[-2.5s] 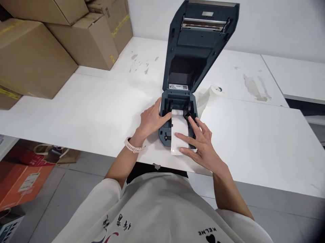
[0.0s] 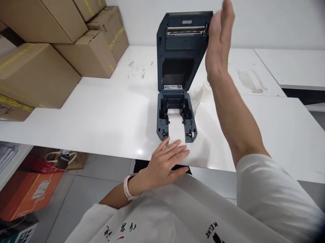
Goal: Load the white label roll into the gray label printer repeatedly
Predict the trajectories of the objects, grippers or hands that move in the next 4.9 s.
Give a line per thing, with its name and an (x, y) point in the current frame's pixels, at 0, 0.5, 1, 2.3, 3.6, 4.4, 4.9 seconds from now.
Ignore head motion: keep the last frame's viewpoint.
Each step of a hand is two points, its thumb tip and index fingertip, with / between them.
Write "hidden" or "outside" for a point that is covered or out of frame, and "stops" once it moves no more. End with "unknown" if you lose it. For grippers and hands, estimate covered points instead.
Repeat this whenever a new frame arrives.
gray label printer with hinged lid: (175, 82) (176, 115) (178, 115) (175, 88) (176, 86) (172, 82) (172, 84)
small narrow white label roll: (174, 113) (174, 113) (174, 113) (174, 113) (217, 111) (214, 115) (214, 115)
large wide white label roll: (206, 89) (206, 89) (206, 89) (206, 89) (206, 89) (175, 106) (173, 108)
left hand: (188, 168)/(190, 153) (159, 125)/(148, 109) (166, 132)/(155, 119) (169, 109)/(158, 93) (165, 115)/(157, 92) stops
right hand: (217, 20)/(210, 11) (202, 118)/(181, 112) (189, 126)/(178, 117) outside (219, 110)/(217, 101) (177, 115)/(171, 104) (171, 115)/(165, 105)

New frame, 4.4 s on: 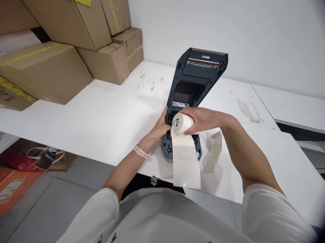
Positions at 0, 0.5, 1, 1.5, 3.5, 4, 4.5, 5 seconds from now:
gray label printer with hinged lid: (183, 100) (183, 102) (183, 102) (184, 103) hidden (183, 129) stops
left hand: (171, 129)/(166, 106) (171, 129)/(166, 106) (172, 127)/(167, 105) (193, 167)/(191, 145) (174, 161)/(171, 137) (177, 141)/(172, 128) (168, 157)/(163, 161) (174, 162)/(169, 175)
right hand: (185, 132)/(179, 120) (178, 131)/(172, 120) (180, 154)/(171, 140) (233, 65)/(236, 52) unknown

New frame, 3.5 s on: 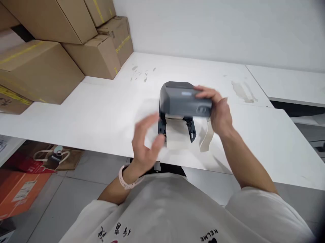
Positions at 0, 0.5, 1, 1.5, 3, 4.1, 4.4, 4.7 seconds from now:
gray label printer with hinged lid: hidden (178, 115) (177, 116) (177, 116) (175, 90) stops
large wide white label roll: (175, 111) (175, 111) (175, 111) (175, 111) (175, 111) (223, 86) (212, 95) (210, 96)
left hand: (167, 138)/(163, 118) (171, 124)/(167, 115) (164, 140)/(161, 145) (170, 144)/(167, 157) (165, 113)/(159, 100) (162, 115)/(161, 103) stops

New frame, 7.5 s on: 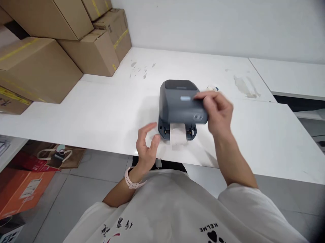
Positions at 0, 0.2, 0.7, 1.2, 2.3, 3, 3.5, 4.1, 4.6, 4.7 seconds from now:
gray label printer with hinged lid: (181, 107) (178, 113) (178, 115) (179, 117) (176, 88) (176, 88) (176, 88) stops
small narrow white label roll: (174, 111) (174, 111) (174, 111) (174, 111) (174, 111) (218, 111) (217, 119) stops
large wide white label roll: (213, 89) (213, 89) (213, 89) (213, 89) (213, 89) (213, 89) (213, 89) (213, 89) (201, 95) (198, 96)
left hand: (160, 135)/(158, 125) (166, 122)/(155, 110) (167, 133)/(160, 130) (181, 143)/(176, 153) (169, 112)/(160, 100) (161, 113)/(163, 105) (162, 114)/(164, 103) stops
right hand: (208, 94)/(196, 96) (191, 120)/(187, 113) (191, 121)/(187, 114) (188, 126)/(179, 121) (199, 54)/(202, 37) (210, 117)/(207, 108) (214, 125)/(214, 115) (221, 107)/(224, 98) unknown

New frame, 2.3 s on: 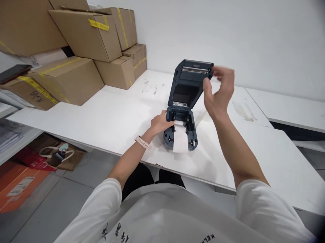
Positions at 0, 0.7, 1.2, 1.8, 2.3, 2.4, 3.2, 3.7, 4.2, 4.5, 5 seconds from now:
gray label printer with hinged lid: (182, 104) (182, 104) (182, 104) (183, 103) (182, 103) (181, 102) (180, 101) (182, 102) (184, 100) (184, 100) (183, 123)
small narrow white label roll: (179, 124) (216, 124) (216, 133) (214, 129) stops
large wide white label roll: (212, 111) (212, 111) (212, 111) (212, 111) (202, 114) (200, 115) (180, 120) stops
left hand: (174, 123)/(168, 112) (167, 123)/(170, 116) (168, 123)/(171, 115) (168, 123)/(171, 114) (168, 122)/(171, 114) (168, 122)/(170, 113) (168, 122)/(171, 112) (168, 122)/(168, 112) (185, 146)/(189, 133) (186, 154)/(190, 136) (166, 124)/(160, 114)
right hand: (202, 82)/(205, 71) (210, 130)/(208, 122) (214, 140)/(214, 131) (220, 125)/(224, 118) unknown

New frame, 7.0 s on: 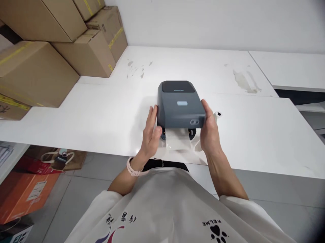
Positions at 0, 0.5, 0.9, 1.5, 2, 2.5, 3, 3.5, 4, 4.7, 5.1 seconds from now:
gray label printer with hinged lid: (179, 108) (175, 84) (175, 84) (175, 83) (175, 83) (175, 84) (175, 83) (175, 83) (175, 83) (176, 82) (176, 112)
small narrow white label roll: (217, 115) (217, 115) (217, 115) (217, 115) (215, 115) (172, 106) (169, 109) (171, 111) (172, 111) (173, 113) hidden
large wide white label roll: (174, 107) (174, 107) (172, 106) (211, 89) (207, 93) stops
left hand: (159, 123)/(157, 104) (162, 113)/(159, 100) (161, 112)/(160, 100) (161, 112)/(161, 99) (161, 112)/(161, 100) (161, 112)/(161, 100) (164, 112)/(160, 98) (168, 111)/(157, 96) (168, 109)/(157, 94) (177, 157)/(183, 148) (166, 120)/(152, 109)
right hand: (207, 115)/(203, 98) (194, 40)/(219, 6) (170, 116)/(163, 98) (205, 94)/(210, 79) (216, 121)/(212, 115) (173, 110)/(169, 106) (177, 130)/(170, 124) (175, 137)/(169, 128) (175, 138)/(168, 128) (233, 23)/(193, 31) (187, 122)/(196, 100)

